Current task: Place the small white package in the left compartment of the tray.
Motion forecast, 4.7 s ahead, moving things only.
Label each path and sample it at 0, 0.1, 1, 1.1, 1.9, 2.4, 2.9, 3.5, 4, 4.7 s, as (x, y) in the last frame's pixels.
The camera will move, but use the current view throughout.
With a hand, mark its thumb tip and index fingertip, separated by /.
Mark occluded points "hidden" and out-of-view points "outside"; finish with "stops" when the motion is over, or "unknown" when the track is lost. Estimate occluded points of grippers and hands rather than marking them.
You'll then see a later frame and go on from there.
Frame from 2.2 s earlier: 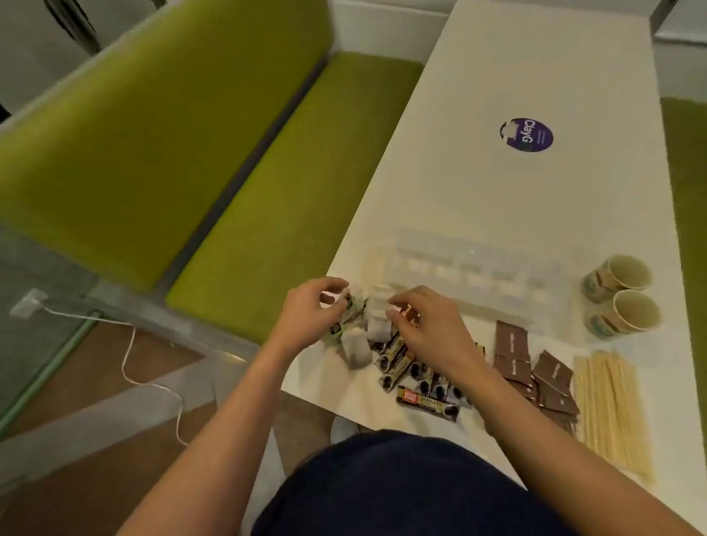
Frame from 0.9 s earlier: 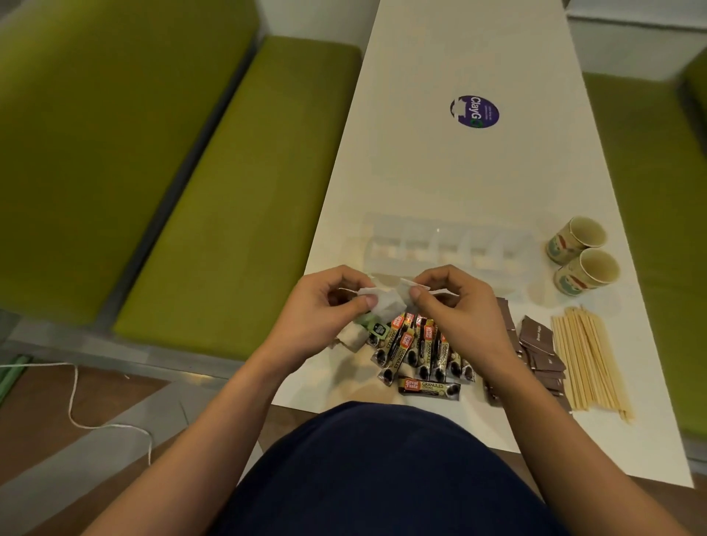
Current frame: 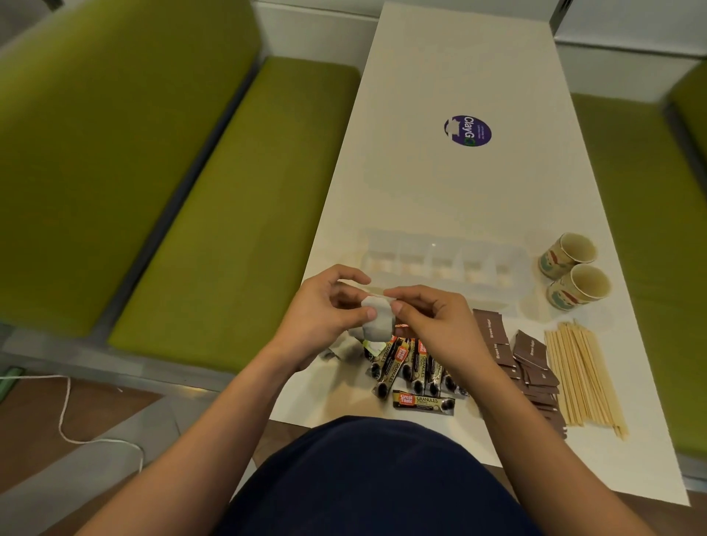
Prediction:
bunch of white tea bags: (378, 317) (376, 318) (400, 282) (403, 279) (417, 278) (413, 288) (395, 289) (404, 293) (422, 268) (405, 282)
left hand: (373, 316)/(368, 285) (375, 315)/(367, 285) (389, 340)/(380, 291) (393, 336)/(384, 286) (375, 326)/(378, 319) (383, 308)/(384, 295) (399, 296)/(386, 279) (405, 290)/(382, 259) (377, 315)/(366, 288) (386, 292)/(384, 280)
right hand: (397, 303)/(386, 293) (390, 303)/(381, 293) (410, 269)/(409, 256) (413, 265)/(413, 253) (428, 267)/(429, 253) (422, 281)/(420, 268) (410, 291)/(403, 279) (416, 283)/(411, 272) (439, 257)/(437, 248) (417, 275)/(415, 262)

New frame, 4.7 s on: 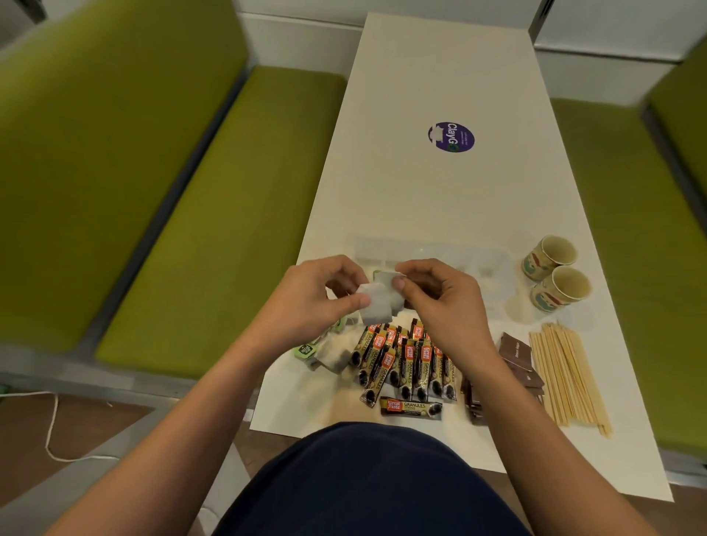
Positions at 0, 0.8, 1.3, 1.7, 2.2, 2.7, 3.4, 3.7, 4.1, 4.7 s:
bunch of white tea bags: (388, 290) (372, 286) (392, 215) (383, 230) (368, 253) (368, 259) stops
left hand: (369, 300)/(366, 288) (371, 282)/(365, 249) (385, 217)/(375, 184) (353, 250)/(344, 240) (356, 269)/(353, 260) (355, 269)/(352, 262) (332, 267)/(332, 263) (305, 325)/(303, 317) (316, 357)/(301, 340) (315, 381)/(308, 351)
right hand: (400, 282)/(397, 269) (390, 272)/(373, 265) (398, 199)/(390, 197) (390, 216)/(383, 213) (373, 239)/(369, 237) (375, 251)/(379, 248) (379, 259)/(380, 261) (344, 323)/(345, 319) (328, 355)/(335, 341) (341, 356)/(331, 347)

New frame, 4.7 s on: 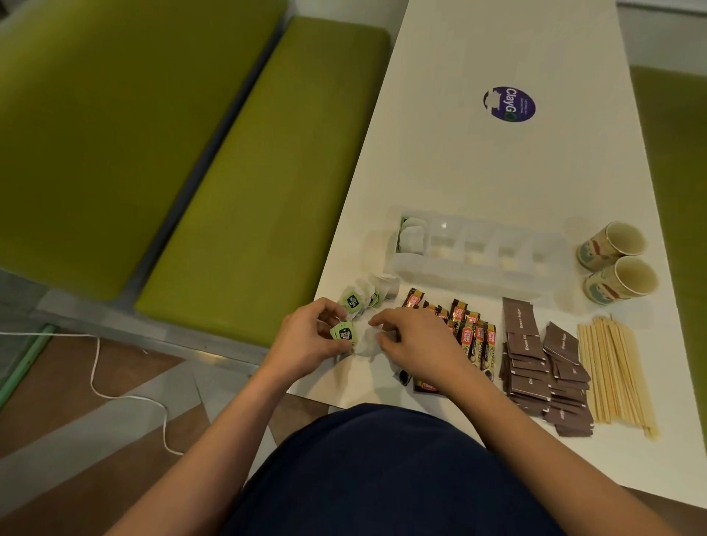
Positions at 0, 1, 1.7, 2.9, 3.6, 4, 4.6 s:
bunch of green-tagged tea bags: (356, 336) (354, 319) (372, 324) (381, 322) (396, 320) (406, 314) (406, 302)
left hand: (352, 352)/(346, 322) (354, 326)/(358, 329) (374, 332)/(374, 327) (378, 338)/(384, 329) (354, 331)/(338, 306) (355, 324)/(353, 321) (388, 318)/(389, 310)
right hand: (380, 330)/(369, 320) (389, 332)/(384, 334) (395, 328)/(385, 328) (388, 328)/(388, 304) (406, 318)/(404, 316) (414, 311)/(410, 306) (418, 302)/(416, 292)

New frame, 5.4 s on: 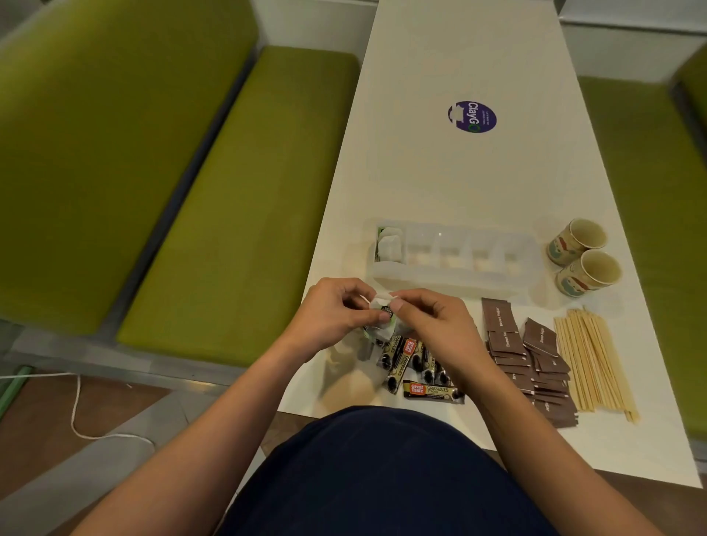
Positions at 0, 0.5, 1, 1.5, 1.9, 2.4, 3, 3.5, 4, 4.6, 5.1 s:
bunch of green-tagged tea bags: (382, 316) (401, 303) (403, 306) (384, 316) (393, 310) (403, 309) (405, 298) (400, 296) (379, 298) (378, 293) (378, 290)
left hand: (389, 318)/(378, 304) (321, 313)/(321, 299) (356, 334)/(359, 333) (378, 314)/(379, 306) (392, 309)/(381, 291) (371, 327)/(393, 287) (361, 311)/(363, 309) (350, 309)/(350, 313) (369, 303)/(365, 300) (378, 292)/(359, 283) (384, 289)/(375, 271)
right hand: (397, 303)/(388, 297) (411, 295)/(406, 284) (416, 297)/(409, 286) (400, 305)/(390, 295) (401, 305)/(394, 291) (412, 302)/(402, 291) (417, 289)/(406, 275) (411, 287)/(401, 274) (399, 286)/(396, 271) (399, 285)/(394, 273) (400, 281)/(393, 267)

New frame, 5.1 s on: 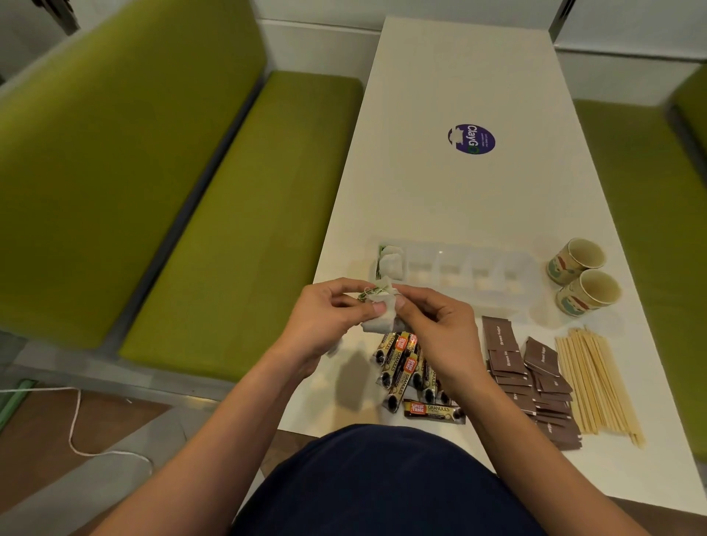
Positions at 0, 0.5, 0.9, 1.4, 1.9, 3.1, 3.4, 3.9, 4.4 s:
bunch of green-tagged tea bags: (379, 308) (388, 315) (382, 308) (395, 241) (399, 257) (399, 253) (395, 253) (397, 254) (400, 258)
left hand: (385, 307)/(376, 290) (390, 309)/(387, 294) (379, 302)/(388, 291) (388, 230)/(394, 221) (400, 248)/(402, 242) (400, 246)/(401, 237) (394, 245)/(396, 237) (396, 248)/(397, 239) (399, 251)/(398, 243)
right hand: (400, 300)/(393, 286) (401, 306)/(396, 295) (395, 300)/(399, 286) (427, 286)/(427, 270) (408, 268)/(413, 257) (412, 259)/(413, 254) (403, 259)/(409, 256) (402, 261)/(408, 270) (404, 268)/(414, 258)

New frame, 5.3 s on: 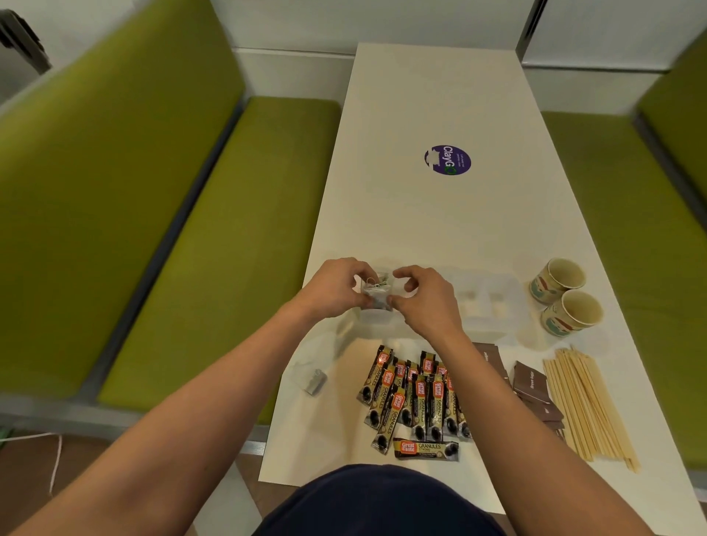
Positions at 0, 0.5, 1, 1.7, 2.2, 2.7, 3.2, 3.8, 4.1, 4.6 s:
small white tea bag: (312, 380) (312, 380) (312, 380) (312, 380) (314, 376) (345, 326) (368, 311) (378, 285) (376, 293) (373, 294)
left hand: (375, 302)/(375, 282) (377, 297)/(370, 284) (379, 306)/(367, 280) (315, 325)/(317, 318) (311, 375)/(306, 369) (343, 327)/(337, 322) (354, 311)/(366, 308) (365, 296)/(362, 288) (371, 296)/(378, 292) (366, 291)/(372, 283)
right hand: (389, 294)/(393, 275) (389, 290)/(388, 280) (390, 283)/(387, 279) (372, 319)/(365, 314) (317, 366)/(315, 345) (355, 319)/(351, 318) (392, 298)/(391, 282) (393, 275)/(389, 273) (379, 285)/(378, 280) (379, 291)/(374, 280)

